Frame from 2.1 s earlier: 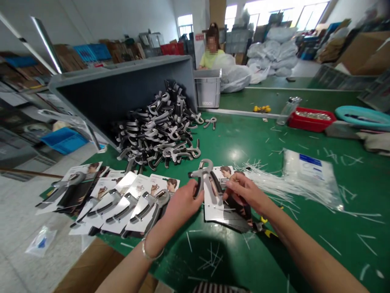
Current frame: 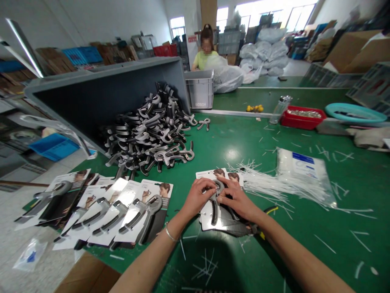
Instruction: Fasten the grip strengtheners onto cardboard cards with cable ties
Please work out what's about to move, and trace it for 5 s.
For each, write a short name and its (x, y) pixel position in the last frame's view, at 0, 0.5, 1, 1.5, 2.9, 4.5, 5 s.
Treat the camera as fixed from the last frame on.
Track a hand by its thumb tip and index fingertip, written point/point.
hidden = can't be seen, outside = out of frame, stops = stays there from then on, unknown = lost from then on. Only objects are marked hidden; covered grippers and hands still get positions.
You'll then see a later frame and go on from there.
gray and black grip strengthener: (217, 195) (218, 195) (217, 195) (215, 193) (217, 195) (205, 193) (208, 194)
printed cardboard card: (214, 201) (215, 201) (214, 201) (212, 197) (214, 199) (203, 196) (206, 197)
yellow-handled cutters: (261, 227) (261, 227) (261, 227) (261, 227) (261, 227) (261, 227) (281, 216)
left hand: (216, 189)/(216, 190) (216, 191)/(217, 192) (216, 189)/(216, 193) (226, 219)/(224, 222) (209, 214)/(210, 214) (186, 200)/(185, 196) (202, 202)/(199, 193)
right hand: (218, 198)/(222, 203) (217, 197)/(220, 202) (218, 193)/(219, 196) (219, 191)/(215, 182) (217, 215)/(219, 217) (264, 240)/(258, 214) (283, 220)/(280, 218)

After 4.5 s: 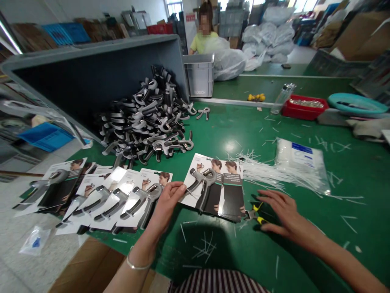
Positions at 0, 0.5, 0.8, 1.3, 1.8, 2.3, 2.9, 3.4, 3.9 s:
gray and black grip strengthener: (204, 181) (208, 182) (214, 180) (212, 180) (211, 180) (214, 184) (219, 188) (152, 197) (150, 198)
printed cardboard card: (203, 184) (205, 184) (211, 182) (210, 183) (209, 182) (213, 189) (216, 191) (151, 200) (151, 201)
yellow-handled cutters: (258, 215) (278, 201) (240, 203) (233, 188) (229, 187) (229, 194) (224, 218) (264, 225) (264, 225)
printed cardboard card: (229, 190) (229, 190) (229, 190) (229, 190) (229, 190) (229, 190) (229, 190) (229, 190) (215, 179)
left hand: (186, 187)/(185, 183) (201, 189)/(198, 181) (209, 186)/(205, 178) (206, 187)/(202, 179) (207, 187)/(204, 181) (208, 183)/(209, 182) (208, 187)/(209, 184) (152, 191)/(149, 181) (202, 180)/(202, 177)
right hand: (260, 223)/(256, 201) (280, 205)/(276, 204) (245, 213)/(236, 198) (242, 192)/(231, 173) (235, 190)/(231, 182) (241, 195)/(226, 178) (233, 219)/(216, 203) (267, 206)/(262, 198) (272, 177)/(271, 179)

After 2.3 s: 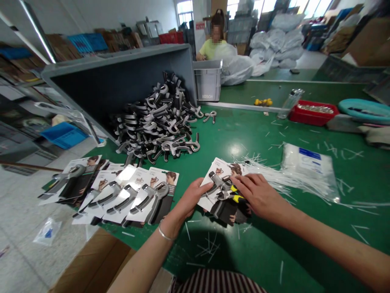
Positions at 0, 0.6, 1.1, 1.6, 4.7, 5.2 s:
gray and black grip strengthener: (219, 185) (224, 189) (160, 194) stops
printed cardboard card: (219, 190) (222, 191) (160, 197) stops
yellow-handled cutters: (235, 194) (228, 217) (264, 230) stops
printed cardboard card: (239, 207) (239, 207) (239, 207) (221, 179) (201, 181) (211, 182)
white cable tie: hidden hidden hidden (267, 181) hidden (216, 176)
left hand: (214, 183)/(215, 182) (214, 187)/(214, 184) (161, 187)/(158, 179) (208, 181)/(207, 177) unknown
right hand: (246, 197)/(232, 179) (238, 219)/(222, 203) (272, 209)/(267, 201) (278, 181)/(277, 183) (209, 185)/(204, 180) (222, 183)/(219, 183)

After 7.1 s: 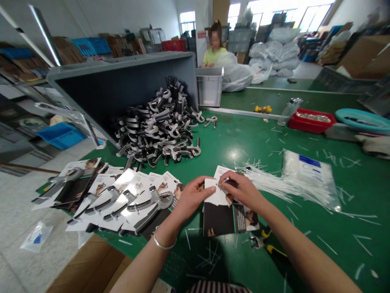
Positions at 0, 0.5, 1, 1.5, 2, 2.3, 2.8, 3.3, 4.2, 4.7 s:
printed cardboard card: (227, 208) (225, 205) (226, 206) (225, 212) (225, 212) (226, 213) (225, 213) (224, 211) (219, 184) (223, 194)
white cable tie: (227, 181) (231, 187) (224, 179) hidden hidden hidden hidden hidden (217, 206) (228, 213)
left hand: (217, 189)/(216, 182) (213, 185)/(213, 182) (201, 181)/(209, 187) (199, 197)/(205, 199) (207, 196)/(206, 194) (199, 216)/(210, 214) (206, 201)/(212, 196) (209, 200)/(213, 197) (207, 197)/(202, 193) (201, 200)/(201, 195)
right hand: (221, 185)/(220, 185) (223, 183)/(220, 182) (215, 183)/(215, 184) (213, 190)/(212, 191) (215, 188)/(212, 188) (214, 189)/(211, 191) (212, 189)/(208, 190) (214, 187)/(211, 189) (219, 162)/(216, 161) (188, 155)/(189, 155)

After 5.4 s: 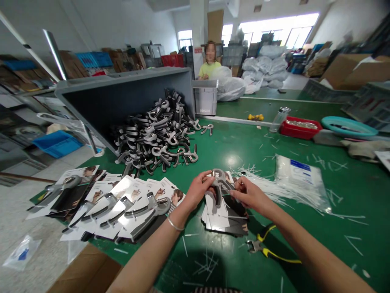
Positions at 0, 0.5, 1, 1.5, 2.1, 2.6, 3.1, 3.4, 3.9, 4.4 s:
printed cardboard card: (221, 200) (219, 205) (219, 202) (218, 202) (218, 201) (216, 194) (219, 196) stops
gray and black grip strengthener: (220, 182) (224, 194) (225, 193) (225, 194) (223, 193) (223, 191) (222, 195) stops
white cable tie: (224, 216) hidden hidden hidden hidden hidden hidden hidden (219, 208) (219, 206)
left hand: (215, 178)/(215, 172) (217, 185)/(220, 182) (224, 191)/(226, 191) (222, 190)/(225, 189) (221, 189)/(222, 190) (233, 215)/(232, 208) (213, 210)/(214, 209) (207, 211)/(208, 210) (215, 207)/(216, 207) (214, 207)/(214, 205)
right hand: (231, 190)/(239, 190) (232, 205)/(229, 202) (227, 192)/(227, 195) (225, 197)/(227, 201) (225, 191)/(223, 192) (227, 187)/(224, 180) (221, 218)/(222, 217) (224, 216)/(223, 217) (226, 210)/(225, 212) (224, 208)/(226, 211)

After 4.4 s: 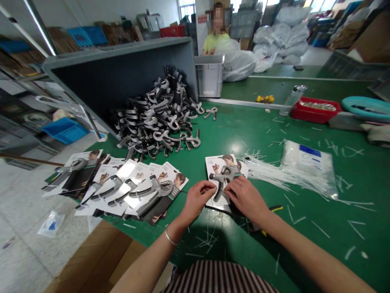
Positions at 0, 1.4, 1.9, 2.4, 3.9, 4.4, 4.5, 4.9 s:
yellow-handled cutters: (263, 225) (263, 225) (263, 225) (263, 225) (233, 179) (231, 180) (229, 190) (223, 193)
printed cardboard card: (222, 182) (223, 179) (226, 181) (230, 183) (211, 176) (210, 176) (208, 171) (189, 153)
gray and black grip strengthener: (222, 178) (225, 176) (226, 174) (231, 177) (215, 173) (214, 173) (211, 168) (196, 155)
left hand: (215, 190)/(215, 189) (219, 194)/(218, 190) (211, 191)/(210, 188) (218, 192)/(218, 182) (208, 169)/(207, 171) (208, 169)/(206, 172) (204, 166)/(202, 169) (190, 167)/(188, 165)
right hand: (225, 191)/(226, 194) (220, 191)/(221, 193) (224, 196)/(223, 199) (224, 200)/(226, 204) (247, 175)/(229, 163) (238, 185)/(234, 180) (235, 195)/(230, 188) (218, 201)/(217, 198)

